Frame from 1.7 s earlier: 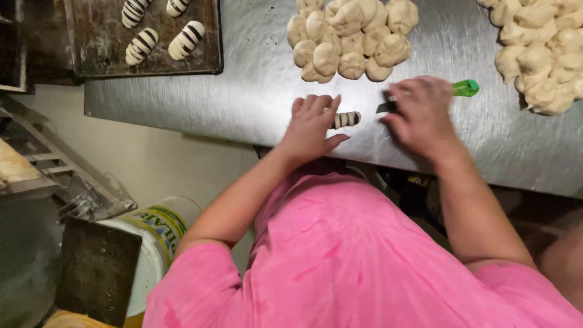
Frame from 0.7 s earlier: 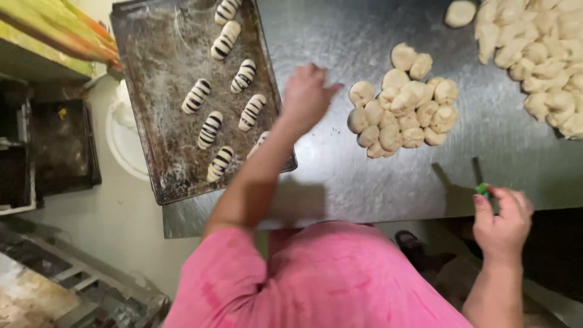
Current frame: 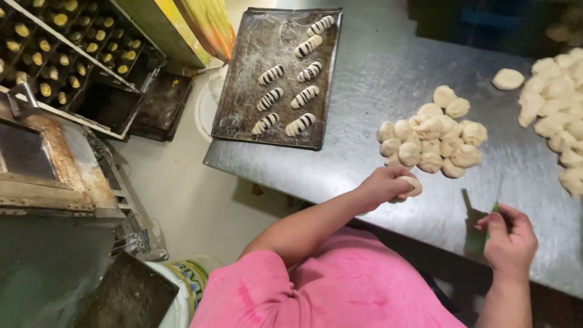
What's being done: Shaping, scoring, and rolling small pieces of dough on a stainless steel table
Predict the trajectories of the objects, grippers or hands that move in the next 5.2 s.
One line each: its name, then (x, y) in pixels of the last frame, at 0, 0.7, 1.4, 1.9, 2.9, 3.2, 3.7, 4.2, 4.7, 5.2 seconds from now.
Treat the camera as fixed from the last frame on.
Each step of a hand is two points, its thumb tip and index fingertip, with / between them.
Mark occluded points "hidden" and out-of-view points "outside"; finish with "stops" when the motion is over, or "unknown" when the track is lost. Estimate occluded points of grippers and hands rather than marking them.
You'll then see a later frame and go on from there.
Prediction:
green-handled knife: (495, 211) (497, 222) (486, 281) (500, 301) (560, 252) (554, 250) (560, 254) (452, 228) (428, 257) (422, 226)
small dough piece: (409, 186) hidden hidden (425, 198) (430, 196) (431, 195) (443, 199) (439, 198) (422, 196) (421, 197)
left hand: (407, 188)/(416, 182) (420, 206)/(429, 193) (418, 203)/(435, 199) (416, 219)/(429, 194) (442, 239)/(445, 202) (452, 246)/(445, 200) (435, 233)/(427, 193) (424, 234)/(436, 196) (404, 235)/(424, 206) (407, 218)/(420, 196)
right hand: (495, 213)/(499, 207) (507, 211)/(503, 209) (491, 277)/(488, 275) (505, 307)/(502, 293) (558, 256)/(560, 240) (550, 252)/(555, 235) (561, 254)/outside (447, 258)/(460, 228) (422, 254)/(441, 243) (413, 256)/(424, 225)

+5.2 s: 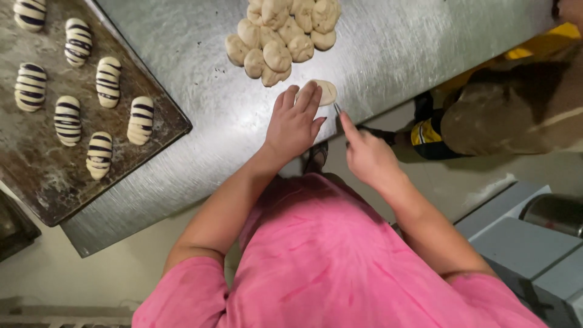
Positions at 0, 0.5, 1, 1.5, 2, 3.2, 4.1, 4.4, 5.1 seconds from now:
green-handled knife: (340, 114) (322, 98) (322, 120) (313, 116) (358, 69) (386, 31) (390, 43) (400, 62) (417, 65)
small dough piece: (322, 93) (322, 92) (324, 96) (320, 91) (319, 99) (313, 102) (108, 58) outside outside
left hand: (324, 118)/(319, 88) (317, 108)/(312, 83) (308, 109)/(311, 91) (304, 111)/(303, 98) (304, 105)/(299, 94) (321, 117)/(303, 103) (131, 66)/(102, 54) (20, 39)/outside outside
right hand: (352, 145)/(341, 113) (334, 131)/(324, 96) (333, 151)/(326, 117) (325, 145)/(317, 108) (378, 97)/(365, 66) (326, 111)/(319, 95) (402, 53)/(403, 40) (406, 74)/(410, 62) (421, 75)/(421, 65)

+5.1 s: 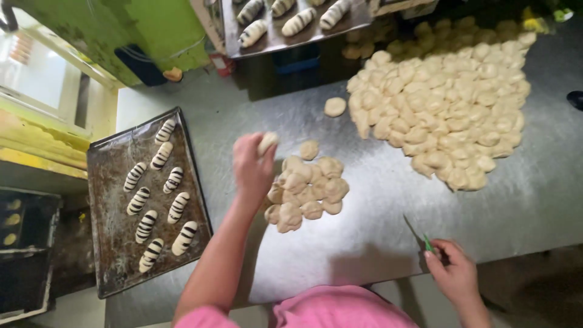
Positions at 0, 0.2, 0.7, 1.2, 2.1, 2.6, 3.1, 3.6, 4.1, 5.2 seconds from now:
green-handled knife: (426, 242) (423, 224) (431, 233) (403, 295) (337, 260) (339, 282) (324, 262) (317, 254) (385, 224) (388, 212)
small dough piece: (267, 143) (319, 240) (336, 253) (335, 252) (333, 250) (332, 255) (330, 253) (330, 252) (327, 251) (323, 248)
left hand: (273, 146)/(265, 140) (326, 246)/(327, 239) (347, 274)/(337, 244) (356, 276)/(348, 240) (331, 261)/(329, 242) (327, 263)/(325, 249) (314, 264)/(316, 255) (311, 265)/(313, 256) (312, 256)/(312, 244) (327, 257)/(315, 238)
right hand: (429, 253)/(431, 244) (429, 237)/(427, 228) (435, 242)/(432, 233) (397, 298)/(396, 293) (344, 296)/(338, 264) (348, 322)/(341, 289) (333, 298)/(326, 266) (328, 293)/(319, 262) (387, 248)/(381, 229) (329, 258)/(329, 239)

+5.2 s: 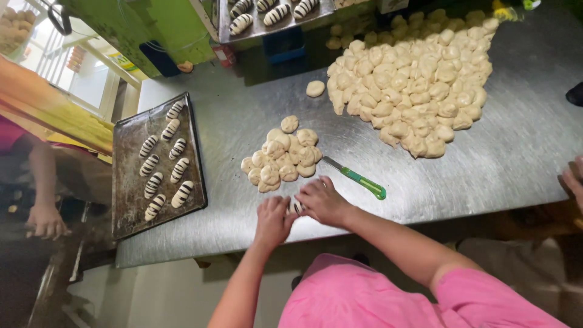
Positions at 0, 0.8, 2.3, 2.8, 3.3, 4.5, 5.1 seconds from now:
green-handled knife: (355, 178) (355, 178) (355, 172) (370, 175) (356, 174) (361, 235) (387, 220)
small dough piece: (296, 207) (295, 197) (142, 114) (149, 126) stops
left hand: (298, 215)/(290, 198) (298, 205)/(287, 189) (139, 117)/(131, 112) (269, 149)/(267, 134) (289, 171)/(289, 141) (319, 223)/(316, 201) (304, 204)/(303, 194)
right hand: (300, 215)/(301, 199) (299, 203)/(299, 190) (329, 172)/(333, 157) (363, 180)/(366, 168) (355, 181)/(363, 170) (355, 245)/(361, 220) (389, 230)/(388, 210)

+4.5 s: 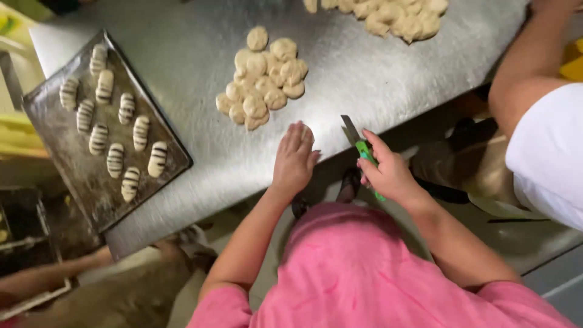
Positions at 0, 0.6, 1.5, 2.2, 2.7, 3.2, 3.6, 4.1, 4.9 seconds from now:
green-handled knife: (363, 151) (390, 127) (370, 130) (312, 133) (308, 140) (313, 156) (304, 151) (336, 101) (338, 66)
small dough piece: (306, 137) (294, 137) (308, 126) (305, 134) (305, 134) (305, 136) (305, 135) (308, 134) (308, 149)
left hand: (319, 151)/(310, 129) (295, 137)/(292, 126) (330, 149)/(313, 123) (308, 148)/(301, 128) (303, 148)/(297, 136) (296, 147)/(295, 140) (292, 152)/(292, 147) (300, 140)/(296, 133) (310, 164)/(302, 144)
right hand: (364, 162)/(364, 134) (394, 137)/(387, 117) (374, 136)/(367, 110) (320, 157)/(309, 135) (322, 166)/(306, 143) (328, 184)/(313, 160) (315, 178)/(302, 154) (340, 127)/(334, 99) (304, 168)/(305, 143)

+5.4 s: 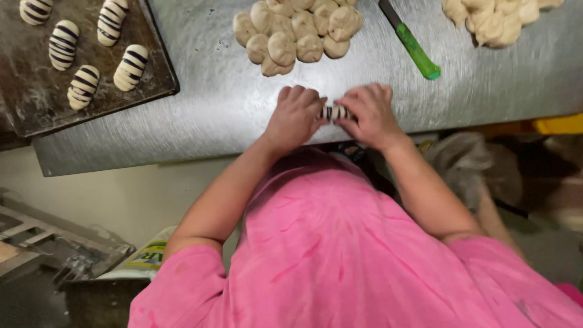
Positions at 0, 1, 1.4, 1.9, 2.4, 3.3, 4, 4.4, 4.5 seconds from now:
green-handled knife: (408, 38) (406, 60) (379, 101) (392, 121) (388, 118) (370, 172) (382, 121) (363, 128) (368, 131)
small dough piece: (334, 113) (39, 80) (33, 94) stops
small dough piece: hidden hidden hidden (290, 46) (335, 97) (324, 108) (316, 102) stops
left hand: (333, 122)/(325, 102) (36, 88)/(17, 74) (206, 31)/(192, 12) (285, 59)/(272, 32) (349, 125)/(335, 89) (325, 120)/(324, 100) (329, 140)/(317, 90) (327, 139)/(322, 102) (322, 138)/(318, 102)
right hand: (333, 125)/(339, 103) (405, 79)/(409, 80) (379, 116)/(386, 105) (393, 132)/(397, 119) (386, 134)/(389, 102) (367, 185)/(379, 148) (385, 137)/(382, 102) (369, 144)/(361, 105) (370, 146)/(365, 108)

